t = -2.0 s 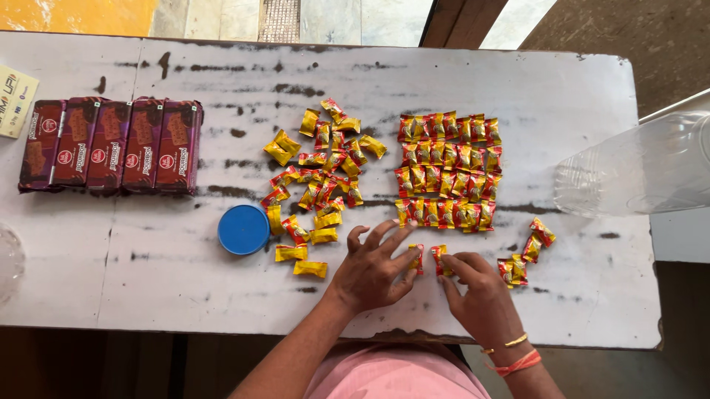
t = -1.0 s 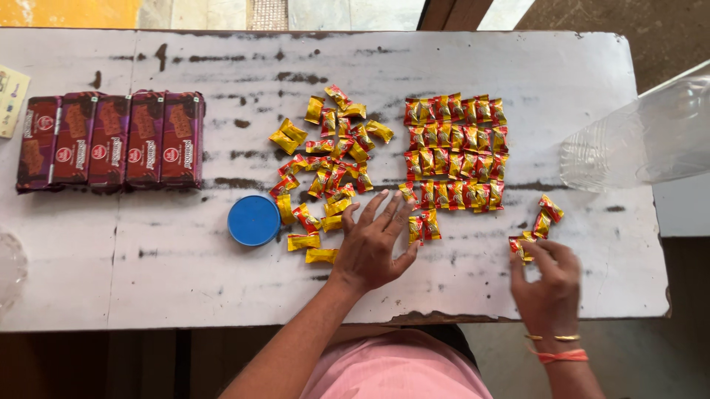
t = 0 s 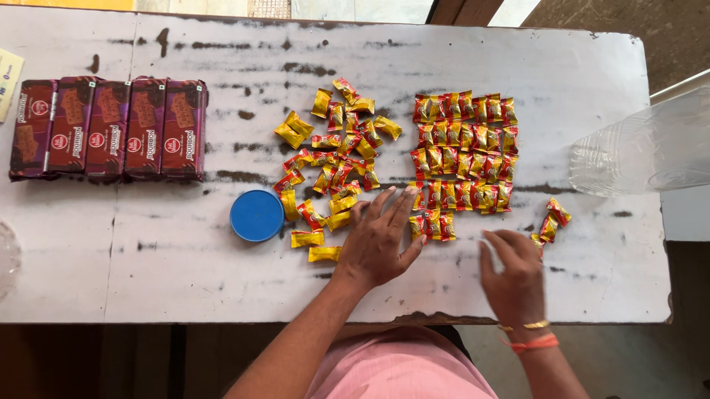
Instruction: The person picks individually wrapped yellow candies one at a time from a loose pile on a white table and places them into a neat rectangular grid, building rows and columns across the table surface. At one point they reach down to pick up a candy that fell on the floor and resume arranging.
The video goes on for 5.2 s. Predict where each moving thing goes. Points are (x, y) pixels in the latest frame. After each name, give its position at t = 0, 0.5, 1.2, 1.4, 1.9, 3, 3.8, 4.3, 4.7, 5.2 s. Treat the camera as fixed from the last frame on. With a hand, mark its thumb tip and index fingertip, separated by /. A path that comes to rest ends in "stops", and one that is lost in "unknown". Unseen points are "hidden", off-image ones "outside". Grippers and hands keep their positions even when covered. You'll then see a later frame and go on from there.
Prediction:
yellow and red wrapped candy: (537, 241) (508, 244) (462, 230) stops
yellow and red wrapped candy: (548, 229) (548, 229) (547, 225) (532, 238) (497, 234) (474, 227) stops
yellow and red wrapped candy: (344, 203) (344, 203) (349, 205) (353, 210) (364, 222) (456, 255) (499, 238) (487, 227) stops
yellow and red wrapped candy: (324, 254) (324, 254) (324, 254) (324, 254) (324, 254) (324, 254) (324, 254) (327, 259) (353, 270) (503, 265)
left hand: (422, 241)/(410, 192) (414, 234)/(405, 200) (355, 231)/(357, 207) (357, 229)/(362, 207) (371, 231)/(362, 207) (460, 265)/(456, 257) (414, 262)/(410, 256) (337, 273)/(331, 252) (360, 275)/(347, 257) (487, 275)/(486, 250)
right hand: (482, 247)/(487, 231) (507, 257)/(511, 242) (541, 238)/(543, 220) (521, 248)/(533, 230) (498, 244)/(502, 227) (476, 257)/(477, 241) (516, 263)/(512, 242) (492, 241)/(496, 226) (498, 240)/(504, 229) (506, 271)/(503, 261)

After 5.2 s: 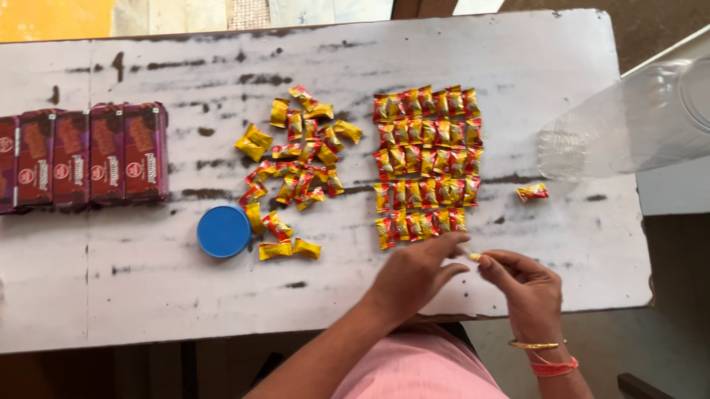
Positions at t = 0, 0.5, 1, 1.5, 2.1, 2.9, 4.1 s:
yellow and red wrapped candy: (532, 192) (532, 192) (532, 192) (532, 192) (532, 192) (506, 194) (398, 76)
yellow and red wrapped candy: (476, 258) (471, 218) stops
yellow and red wrapped candy: (306, 249) (309, 246) (368, 246) (430, 246) (434, 198) (376, 79) (376, 79)
left hand: (464, 269)/(462, 243) (315, 259)/(305, 237) (345, 250)/(340, 251) (427, 233)/(433, 238) (436, 206)/(433, 202) (340, 80)/(334, 75) (358, 213)/(339, 187)
right hand: (488, 262)/(486, 252) (476, 223)/(483, 222) (498, 239)/(502, 238) (447, 260)/(445, 244) (499, 226)/(503, 215) (502, 208)/(500, 196) (415, 93)/(411, 89)

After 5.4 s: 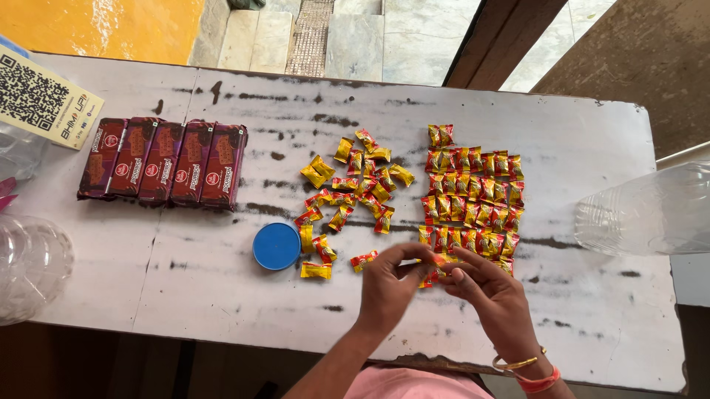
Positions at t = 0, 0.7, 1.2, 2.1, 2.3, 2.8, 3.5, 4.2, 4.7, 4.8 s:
yellow and red wrapped candy: (443, 262) (479, 208) (463, 138) stops
yellow and red wrapped candy: (364, 260) (364, 260) (364, 260) (364, 260) (364, 260) (365, 252) (418, 281) (448, 251) (492, 166) (497, 146)
left hand: (429, 264)/(427, 250) (410, 244)/(413, 232) (416, 259)/(418, 248) (415, 258)/(417, 250) (418, 258)/(422, 249) (368, 269)/(367, 240) (434, 297)/(415, 259) (445, 250)/(428, 241) (401, 241)/(399, 234) (399, 243)/(396, 235)
right hand: (460, 274)/(454, 253) (487, 218)/(486, 206) (474, 149)/(477, 148) (474, 150)/(477, 138) (485, 175)/(486, 161) (470, 258)/(468, 248) (440, 279)/(436, 266) (455, 270)/(452, 256) (501, 183)/(505, 177) (501, 162)/(507, 155)

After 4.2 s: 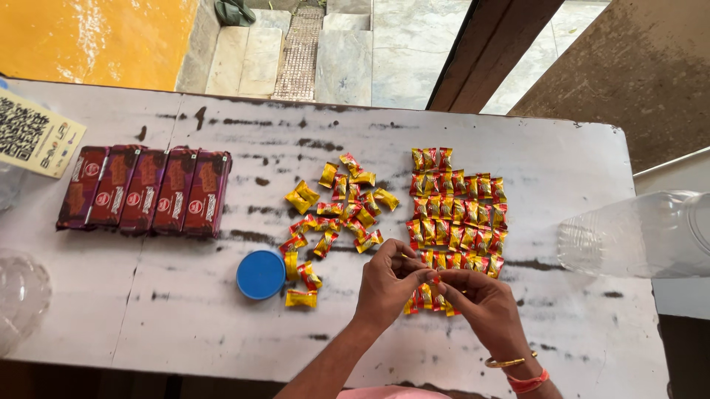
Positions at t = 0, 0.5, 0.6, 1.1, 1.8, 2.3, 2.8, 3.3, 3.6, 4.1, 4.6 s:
yellow and red wrapped candy: (432, 277) (476, 191) (481, 171) (456, 157) stops
yellow and red wrapped candy: (368, 241) (368, 241) hidden hidden hidden (379, 250) (371, 243) (373, 253) (386, 297) (424, 332) (422, 344)
left hand: (431, 271)/(415, 261) (388, 262)/(385, 255) (386, 263)/(383, 255) (386, 265)/(384, 255) (386, 263)/(383, 255) (387, 257)/(380, 247) (373, 245)/(368, 231) (376, 261)/(371, 243) (397, 300)/(382, 280) (415, 333)/(406, 305) (388, 243)/(386, 232)
right hand: (443, 289)/(439, 275) (486, 201)/(490, 195) (486, 180)/(491, 173) (464, 162)/(469, 161) (462, 166)/(467, 168) (507, 191)/(512, 189) (475, 290)/(480, 283) (453, 303)/(456, 294) (425, 326)/(431, 306) (424, 340)/(428, 329) (421, 351)/(424, 333)

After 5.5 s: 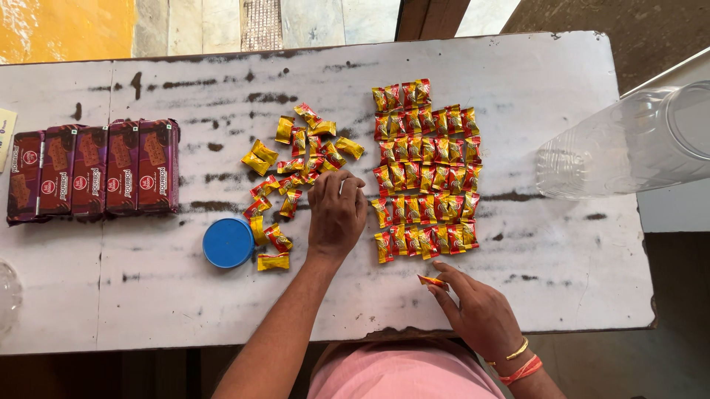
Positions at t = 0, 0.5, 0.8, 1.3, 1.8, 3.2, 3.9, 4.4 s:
yellow and red wrapped candy: (433, 283) (389, 301) (400, 297) (409, 292) (424, 291) (409, 291) (430, 265) (450, 253)
left hand: (359, 193)/(358, 184) (360, 193)/(359, 184) (360, 193)/(359, 184) (360, 193)/(359, 183) (361, 193)/(359, 184) (361, 193)/(360, 183) (363, 193)/(361, 185) (438, 245)/(426, 257)
right hand: (432, 290)/(439, 275) (396, 310)/(389, 272) (403, 305)/(401, 283) (413, 301)/(409, 267) (426, 300)/(424, 268) (411, 299)/(406, 267) (436, 274)/(439, 272) (461, 254)/(453, 265)

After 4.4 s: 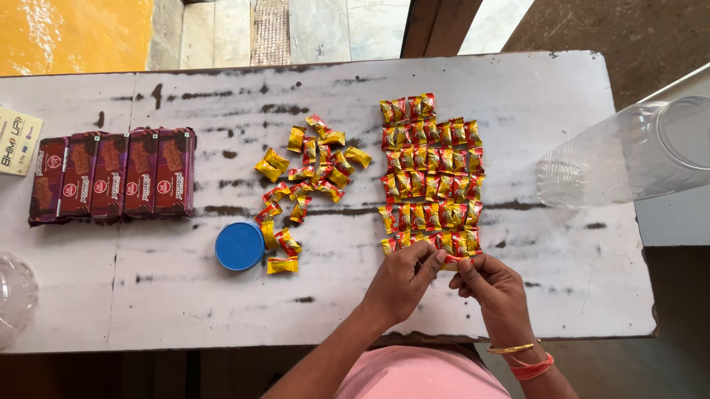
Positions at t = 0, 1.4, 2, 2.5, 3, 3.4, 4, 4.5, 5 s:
yellow and red wrapped candy: (455, 262) (489, 277) (499, 285) (479, 268) (489, 185) (454, 110) (437, 101) stops
left hand: (444, 253)/(431, 265) (469, 262)/(454, 281) (472, 264)/(457, 282) (458, 264)/(449, 280) (379, 208)/(376, 192) (376, 213)/(373, 201) (371, 214)/(371, 198) (361, 222)/(362, 210) (351, 229)/(348, 219)
right hand: (466, 263)/(458, 274) (484, 272)/(463, 282) (475, 279)/(466, 290) (464, 273)/(461, 272) (489, 196)/(487, 188) (457, 111)/(460, 107) (458, 117)/(463, 110) (389, 232)/(391, 214) (367, 157)/(357, 144)

